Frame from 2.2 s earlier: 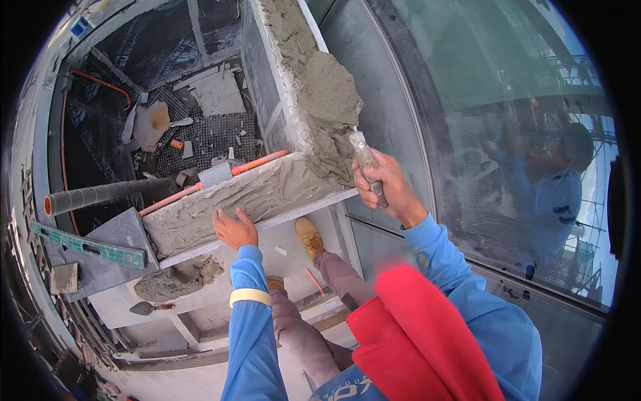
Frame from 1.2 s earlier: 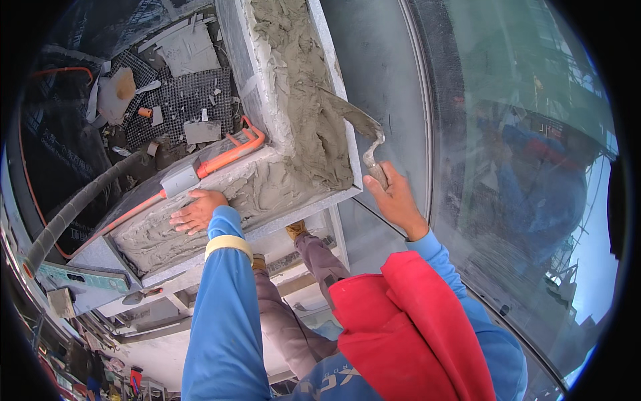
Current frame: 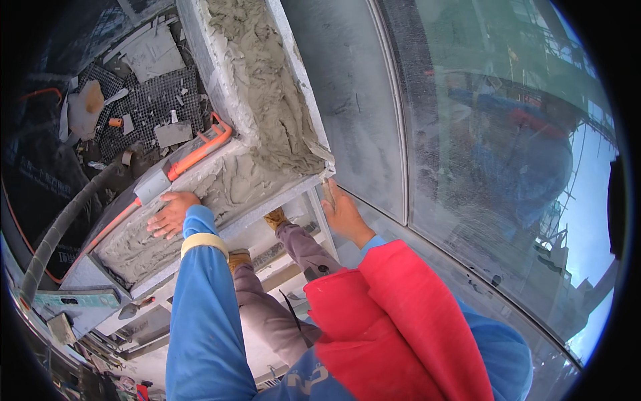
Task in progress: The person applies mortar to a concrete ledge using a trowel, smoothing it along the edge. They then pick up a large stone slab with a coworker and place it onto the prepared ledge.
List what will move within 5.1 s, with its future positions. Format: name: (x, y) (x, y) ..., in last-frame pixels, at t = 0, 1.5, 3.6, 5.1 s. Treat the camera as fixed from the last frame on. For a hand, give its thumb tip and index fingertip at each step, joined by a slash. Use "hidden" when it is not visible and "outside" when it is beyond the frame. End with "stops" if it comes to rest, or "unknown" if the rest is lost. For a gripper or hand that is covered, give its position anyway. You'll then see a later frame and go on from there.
mortar-covered trowel with pale wooden handle: (325, 160) (334, 191) (303, 26) (279, 28)
right hand: (324, 202)/(333, 179) (353, 225)/(348, 202) (317, 46)/(319, 58) (289, 37)/(290, 50)

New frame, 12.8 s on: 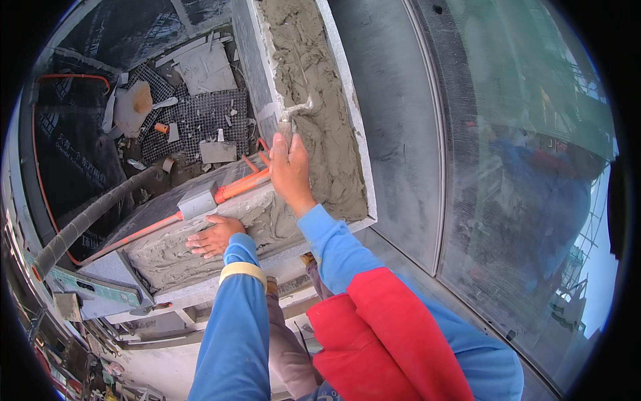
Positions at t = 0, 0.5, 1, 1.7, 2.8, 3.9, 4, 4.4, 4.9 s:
mortar-covered trowel with pale wooden handle: (295, 107) (298, 106) (352, 130) (322, 110) (329, 140) (427, 235) (435, 237) (361, 173) (217, 330)
right hand: (277, 136)/(276, 147) (282, 146)/(283, 149) (366, 171)/(370, 157) (353, 128)/(354, 120) (359, 160)/(356, 141) (394, 291)/(396, 283) (397, 294)/(401, 286) (353, 200)/(353, 189) (247, 345)/(247, 331)

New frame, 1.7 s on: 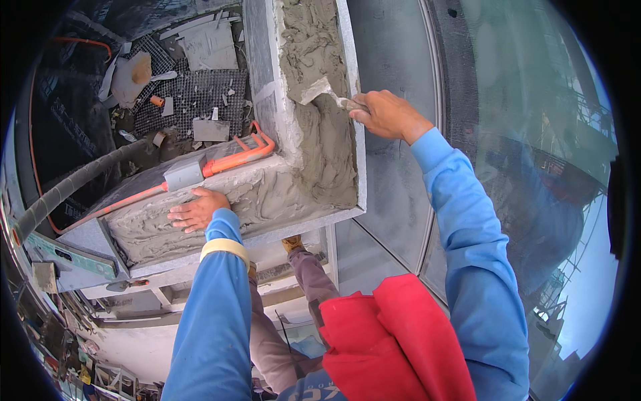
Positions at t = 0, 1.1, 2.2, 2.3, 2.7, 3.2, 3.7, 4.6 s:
mortar-covered trowel with pale wooden handle: (324, 91) (327, 123) (421, 225) (430, 226) (356, 158) (191, 308) (199, 277) (178, 255)
left hand: (192, 190)/(169, 210) (191, 191)/(168, 211) (183, 313)/(178, 307) (182, 329)/(179, 323) (215, 396)/(215, 392) (270, 392)/(273, 390) (247, 384)/(248, 379) (295, 364)/(299, 361)
right hand: (354, 112)/(355, 106) (356, 145)/(355, 127) (383, 280)/(384, 273) (387, 284)/(390, 275) (345, 185)/(346, 175) (222, 327)/(222, 313) (203, 283)/(211, 276) (188, 264)/(193, 259)

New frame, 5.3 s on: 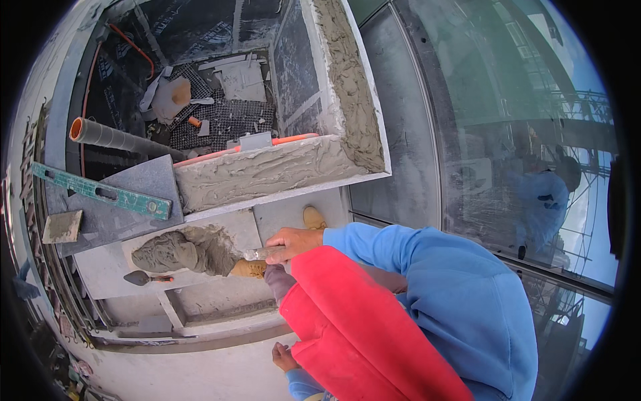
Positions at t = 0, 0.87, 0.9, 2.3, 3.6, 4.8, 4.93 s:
mortar-covered trowel with pale wooden handle: (240, 255) (372, 99) (372, 105) (394, 143) (268, 244) (228, 230) (226, 231)
left hand: (278, 345)/(280, 343) (283, 342)/(280, 341) (284, 340)/(280, 339) (285, 332)/(282, 331) (282, 347)/(281, 345) (260, 305)/(261, 307) (218, 289)/(218, 291)
right hand: (267, 262)/(273, 260) (363, 119)/(368, 115) (366, 127)/(371, 120) (381, 165)/(386, 161) (280, 250)/(287, 242) (240, 229)/(240, 222) (240, 226)/(238, 218)

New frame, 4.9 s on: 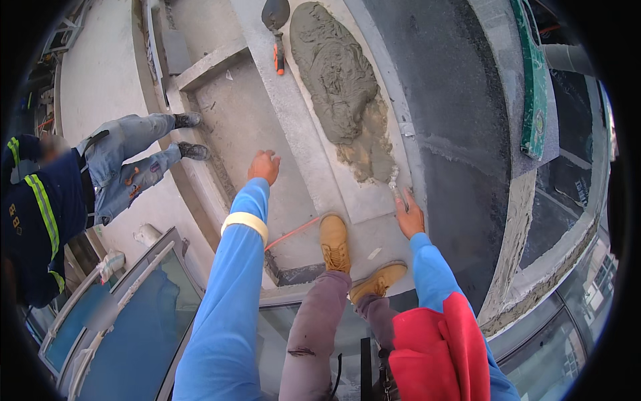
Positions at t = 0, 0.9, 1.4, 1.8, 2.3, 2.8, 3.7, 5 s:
left hand: (276, 159)/(270, 155) (273, 88)/(261, 90) (277, 77)/(267, 82) (270, 90)/(269, 91) (187, 93)/(192, 97) (184, 13)/(187, 17) (142, 8)/(143, 10) outside
right hand: (399, 199)/(404, 190) (396, 203)/(401, 191) (326, 265)/(344, 261) (287, 276)/(296, 279) (392, 178)/(416, 171) (276, 20)/(295, 6) outside unknown

